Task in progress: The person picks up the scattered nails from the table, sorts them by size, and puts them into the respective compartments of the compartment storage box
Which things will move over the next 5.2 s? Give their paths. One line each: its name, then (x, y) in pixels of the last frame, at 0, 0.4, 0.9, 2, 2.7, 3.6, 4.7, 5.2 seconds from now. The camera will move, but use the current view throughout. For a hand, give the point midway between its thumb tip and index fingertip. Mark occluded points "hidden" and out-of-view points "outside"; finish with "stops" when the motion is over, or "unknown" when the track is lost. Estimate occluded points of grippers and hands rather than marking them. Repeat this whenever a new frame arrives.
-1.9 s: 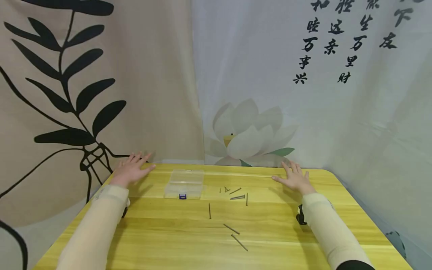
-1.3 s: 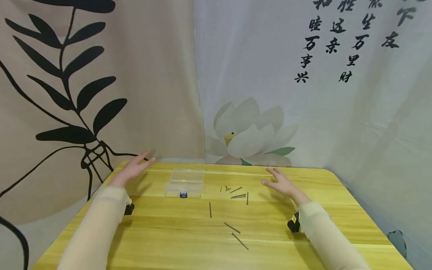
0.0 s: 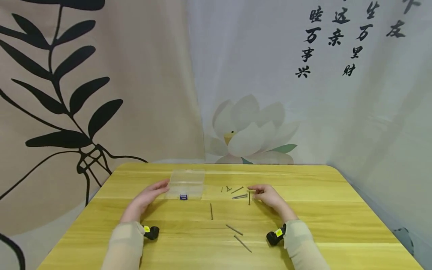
metal nail: (249, 199) (250, 199) (250, 199) (248, 199) (249, 199) (249, 182) (241, 180) (225, 176)
right hand: (246, 192) (245, 195) (246, 194) (250, 196) (250, 196) (251, 182) (243, 179) (226, 175)

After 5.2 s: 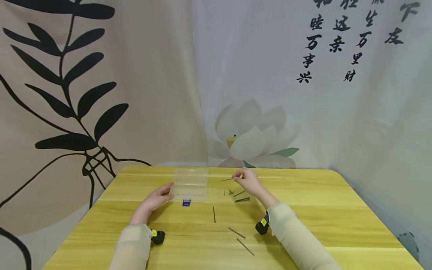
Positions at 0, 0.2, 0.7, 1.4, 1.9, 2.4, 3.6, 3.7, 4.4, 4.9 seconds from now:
metal nail: (227, 179) (222, 180) (210, 182) (198, 187) (195, 194) stops
right hand: (229, 178) (222, 178) (211, 180) (200, 185) (197, 187) (216, 181) (244, 197) stops

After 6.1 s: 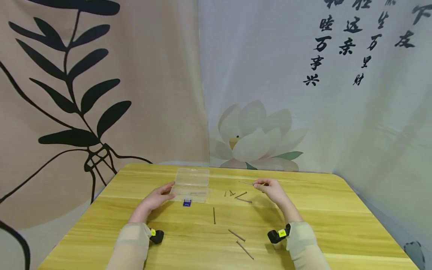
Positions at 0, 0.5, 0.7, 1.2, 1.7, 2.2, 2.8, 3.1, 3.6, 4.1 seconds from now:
long metal nail: (247, 184) (244, 184) (241, 184) (229, 178) (226, 175) (220, 175) (214, 175) (209, 176) (201, 184) (199, 189)
right hand: (250, 184) (247, 185) (244, 186) (233, 179) (229, 176) (223, 174) (216, 174) (212, 176) (203, 182) (201, 187)

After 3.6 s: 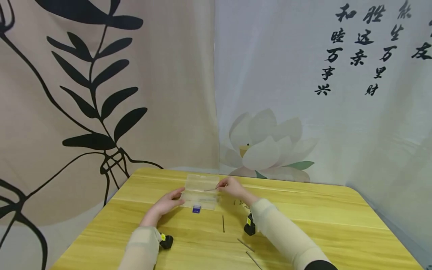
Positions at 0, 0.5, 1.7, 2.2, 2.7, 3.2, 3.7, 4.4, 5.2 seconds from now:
long metal nail: (211, 190) (209, 195) (208, 199) stops
right hand: (213, 189) (211, 193) (236, 189) (254, 202) (255, 209) (256, 211) (255, 211) (256, 210) (258, 204)

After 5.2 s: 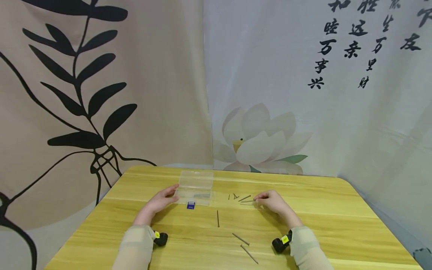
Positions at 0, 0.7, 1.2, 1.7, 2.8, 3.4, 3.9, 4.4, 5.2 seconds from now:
long metal nail: (248, 201) (251, 190) (246, 192) (243, 188) (209, 188) (202, 191) stops
right hand: (252, 200) (254, 188) (251, 192) (246, 186) (212, 186) (204, 189) (209, 187) (230, 197) (243, 242)

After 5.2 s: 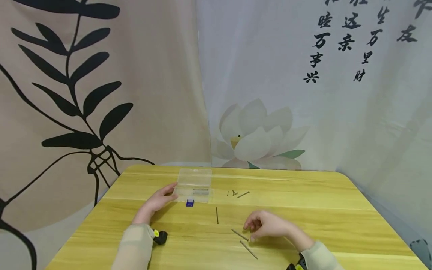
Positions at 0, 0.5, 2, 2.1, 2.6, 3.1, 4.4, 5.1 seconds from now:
long metal nail: (240, 235) (241, 234) (237, 229) (236, 228) (236, 229) (236, 230) (237, 200) (223, 191)
right hand: (244, 235) (244, 235) (238, 229) (238, 228) (239, 228) (238, 229) (240, 200) (226, 190)

